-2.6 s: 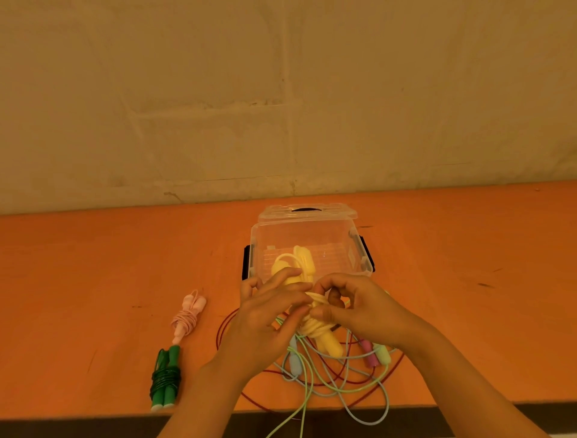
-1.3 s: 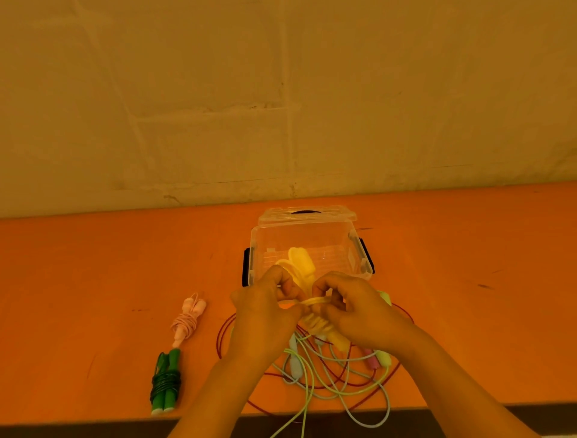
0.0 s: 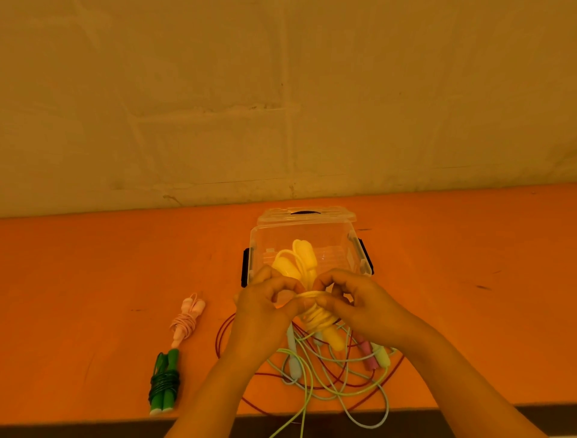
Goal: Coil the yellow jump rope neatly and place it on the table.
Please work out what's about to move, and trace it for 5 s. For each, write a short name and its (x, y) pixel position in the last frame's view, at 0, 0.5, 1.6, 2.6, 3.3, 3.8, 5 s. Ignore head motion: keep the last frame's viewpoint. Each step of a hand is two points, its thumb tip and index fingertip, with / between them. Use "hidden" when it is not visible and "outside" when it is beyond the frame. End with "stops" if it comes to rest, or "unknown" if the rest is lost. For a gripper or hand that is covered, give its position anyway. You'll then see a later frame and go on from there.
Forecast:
yellow jump rope: (311, 300) (315, 300) (303, 283) (314, 287) (317, 284) (315, 291) (308, 298)
left hand: (311, 299)/(307, 293) (316, 307)/(315, 292) (304, 285)/(301, 284) (317, 287)/(319, 288) (310, 294)/(318, 280) (305, 286)/(304, 283) (307, 299)/(302, 299)
right hand: (312, 296)/(309, 291) (317, 295)/(320, 292) (300, 312)/(298, 272) (313, 298)/(304, 275) (314, 298)/(309, 277) (312, 302)/(303, 280) (309, 308)/(299, 286)

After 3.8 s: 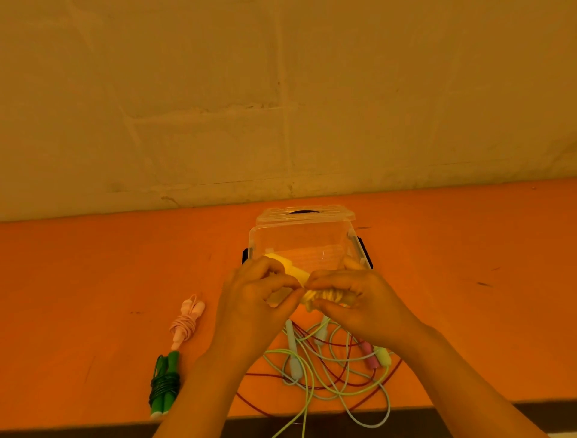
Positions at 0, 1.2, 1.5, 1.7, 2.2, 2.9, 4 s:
yellow jump rope: (314, 293) (306, 300) (305, 299) (311, 298) (312, 301) (317, 309) (316, 300)
left hand: (304, 288)/(302, 284) (305, 301)/(300, 301) (302, 303)/(303, 301) (314, 305)/(313, 306) (310, 299)/(309, 304) (312, 302)/(318, 291) (298, 288)/(306, 290)
right hand: (311, 304)/(301, 282) (308, 310)/(298, 287) (298, 326)/(296, 289) (307, 312)/(304, 288) (305, 307)/(308, 283) (306, 321)/(308, 290) (302, 313)/(307, 282)

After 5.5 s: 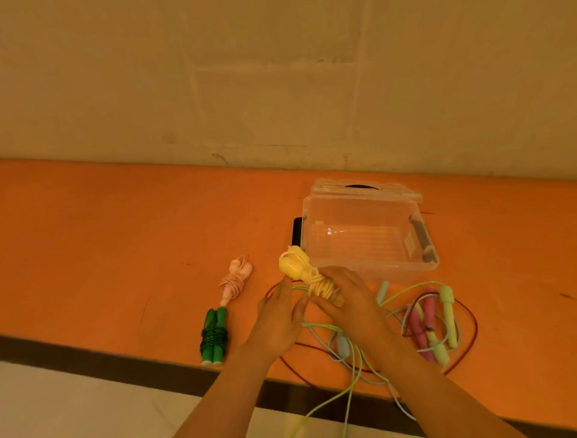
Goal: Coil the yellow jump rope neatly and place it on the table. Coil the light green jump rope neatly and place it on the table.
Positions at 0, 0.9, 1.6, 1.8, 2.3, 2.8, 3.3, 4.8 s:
yellow jump rope: (316, 282) (252, 316) (240, 326) stops
left hand: (307, 296)/(297, 271) (247, 323)/(243, 303) (244, 338)/(230, 313) (244, 342)/(228, 313) (249, 344)/(236, 308) (319, 342)/(310, 304) (341, 356)/(332, 321) (350, 351)/(330, 349)
right hand: (309, 298)/(316, 270) (250, 321)/(247, 312) (239, 327)/(242, 314) (240, 332)/(241, 318) (252, 330)/(248, 317) (330, 324)/(325, 308) (374, 344)/(364, 322) (387, 367)/(379, 349)

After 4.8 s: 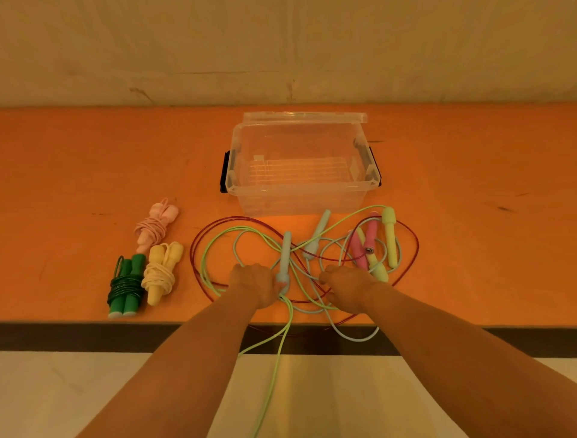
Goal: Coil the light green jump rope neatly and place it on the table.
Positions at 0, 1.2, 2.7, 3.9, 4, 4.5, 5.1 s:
light green jump rope: (293, 291) (283, 306) (284, 317) (302, 226) (294, 224) (294, 207) (290, 213)
left hand: (285, 280)/(266, 282) (256, 304)/(265, 281) (269, 310)/(276, 296) (285, 232)/(281, 223) (263, 237)/(259, 235) (268, 182)/(266, 178) (244, 248)/(240, 260)
right hand: (325, 291)/(318, 275) (323, 300)/(320, 293) (283, 317)/(292, 304) (306, 235)/(312, 240) (317, 225)/(319, 225) (310, 240)/(333, 188) (327, 186)/(333, 189)

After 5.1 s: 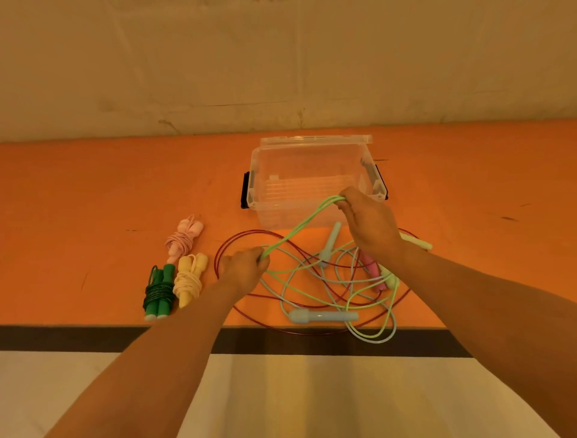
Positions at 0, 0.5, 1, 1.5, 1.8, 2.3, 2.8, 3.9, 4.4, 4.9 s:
light green jump rope: (305, 223) (307, 179) (305, 272) (301, 225) (309, 193) (305, 175) (309, 192) (304, 191) (305, 210) (295, 223)
left hand: (264, 255)/(261, 266) (249, 174)/(258, 170) (269, 248)/(275, 239) (273, 256)/(273, 263) (264, 186)/(271, 183) (254, 166)/(256, 162) (283, 190)/(268, 203) (248, 211)/(248, 222) (295, 212)/(291, 216) (306, 238)/(295, 209)
right hand: (337, 197)/(342, 200) (327, 210)/(333, 205) (301, 267)/(308, 239) (329, 209)/(329, 215) (349, 208)/(349, 215) (352, 189)/(351, 191) (327, 214)/(347, 170) (349, 206)/(356, 186) (307, 210)/(307, 216) (321, 185)/(320, 194)

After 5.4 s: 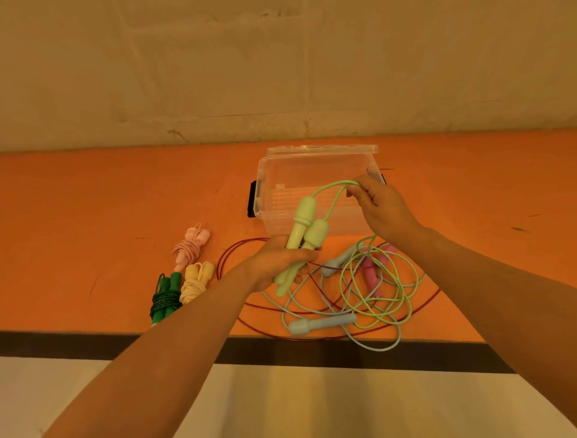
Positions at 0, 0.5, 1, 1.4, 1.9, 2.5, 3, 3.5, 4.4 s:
light green jump rope: (309, 230) (319, 236) (322, 243) (325, 243) (323, 245) (327, 250) (328, 241) (310, 206) (297, 200)
left hand: (318, 256)/(318, 253) (293, 257)/(301, 243) (289, 256)/(306, 220) (318, 268)/(315, 238) (296, 265)/(303, 229) (316, 259)/(315, 228) (320, 260)/(303, 242) (317, 221)/(312, 228) (302, 206)/(304, 205)
right hand: (349, 186)/(348, 197) (343, 226)/(342, 216) (325, 257)/(321, 231) (327, 253)/(329, 237) (321, 270)/(314, 218) (327, 265)/(324, 226) (325, 264)/(325, 216) (335, 195)/(316, 207) (298, 250)/(292, 216)

